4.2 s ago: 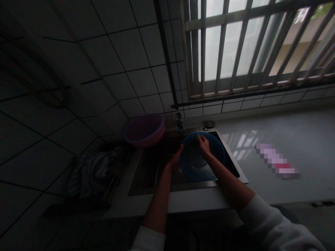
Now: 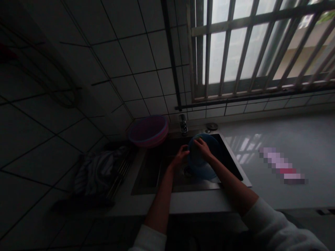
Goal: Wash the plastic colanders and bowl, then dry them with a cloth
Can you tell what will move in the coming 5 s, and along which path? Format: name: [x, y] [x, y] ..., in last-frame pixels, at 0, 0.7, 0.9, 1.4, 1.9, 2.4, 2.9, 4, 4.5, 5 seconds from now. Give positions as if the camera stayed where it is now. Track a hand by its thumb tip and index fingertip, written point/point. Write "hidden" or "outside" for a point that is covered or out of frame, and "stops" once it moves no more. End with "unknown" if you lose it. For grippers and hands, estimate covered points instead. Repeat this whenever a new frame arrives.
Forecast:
green sponge: [193, 144] [189, 149] [184, 164] [191, 147] [186, 151] [187, 150] [188, 148] [198, 143] [186, 154] [186, 153]
left hand: [189, 149]/[188, 145] [186, 146]/[190, 146] [184, 146]/[189, 148] [185, 145]/[191, 147] [185, 145]/[191, 148] [183, 145]/[188, 148] [185, 145]/[192, 148] [184, 145]/[194, 148] [180, 144]/[190, 147] [182, 146]/[192, 150]
right hand: [194, 141]/[194, 142] [188, 149]/[188, 150] [184, 167]/[185, 167] [191, 146]/[191, 146] [186, 153]/[186, 153] unknown

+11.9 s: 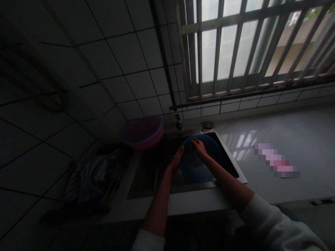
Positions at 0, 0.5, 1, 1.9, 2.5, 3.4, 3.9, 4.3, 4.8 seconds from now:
green sponge: [191, 144] [189, 145] [183, 150] [185, 147] [191, 144] [192, 142] [184, 151] [193, 160] [193, 148]
right hand: [189, 142]/[188, 144] [189, 142]/[188, 144] [184, 148]/[184, 149] [186, 146]/[186, 147] [190, 140]/[189, 142] [192, 139]/[190, 141] [184, 153]/[182, 152] [193, 163]/[191, 162] [194, 151]/[192, 147]

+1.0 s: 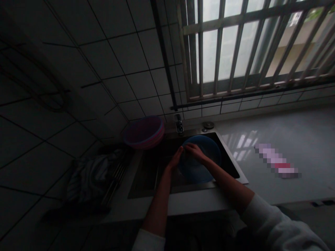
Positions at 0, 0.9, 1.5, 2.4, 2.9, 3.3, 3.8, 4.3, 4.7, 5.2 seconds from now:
blue plastic bowl: [200, 159] [199, 157] [200, 159] [202, 158] [199, 160] [197, 156] [197, 160] [195, 153] [195, 159] [190, 162]
green sponge: [184, 150] [186, 146] [192, 143] [193, 142] [185, 151] [194, 159] [194, 148] [179, 159] [186, 143] [189, 144]
right hand: [185, 147]/[185, 149] [187, 146]/[186, 147] [191, 140]/[190, 142] [193, 139]/[191, 141] [185, 153]/[183, 151] [194, 163]/[192, 162] [195, 151]/[193, 147] [181, 164]/[180, 163] [184, 150]/[181, 149] [194, 143]/[192, 144]

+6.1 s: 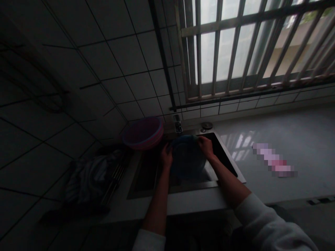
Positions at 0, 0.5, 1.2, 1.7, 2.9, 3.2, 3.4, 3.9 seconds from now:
blue plastic bowl: [187, 158] [187, 167] [188, 161] [187, 157] [186, 158] [187, 166] [189, 161] [189, 163]
green sponge: [195, 138] [180, 148] [192, 141] [200, 139] [196, 139] [184, 146] [190, 141] [187, 143]
left hand: [172, 148]/[169, 142] [178, 154]/[178, 145] [175, 152]/[172, 142] [171, 147]/[169, 143] [172, 152]/[170, 146] [178, 155]/[179, 146] [175, 150]/[176, 147] [178, 154]/[176, 144]
right hand: [196, 142]/[193, 139] [186, 150]/[182, 150] [194, 146]/[189, 144] [200, 140]/[197, 137] [198, 142]/[195, 139] [189, 149]/[184, 148] [194, 144]/[190, 142] [192, 146]/[187, 146]

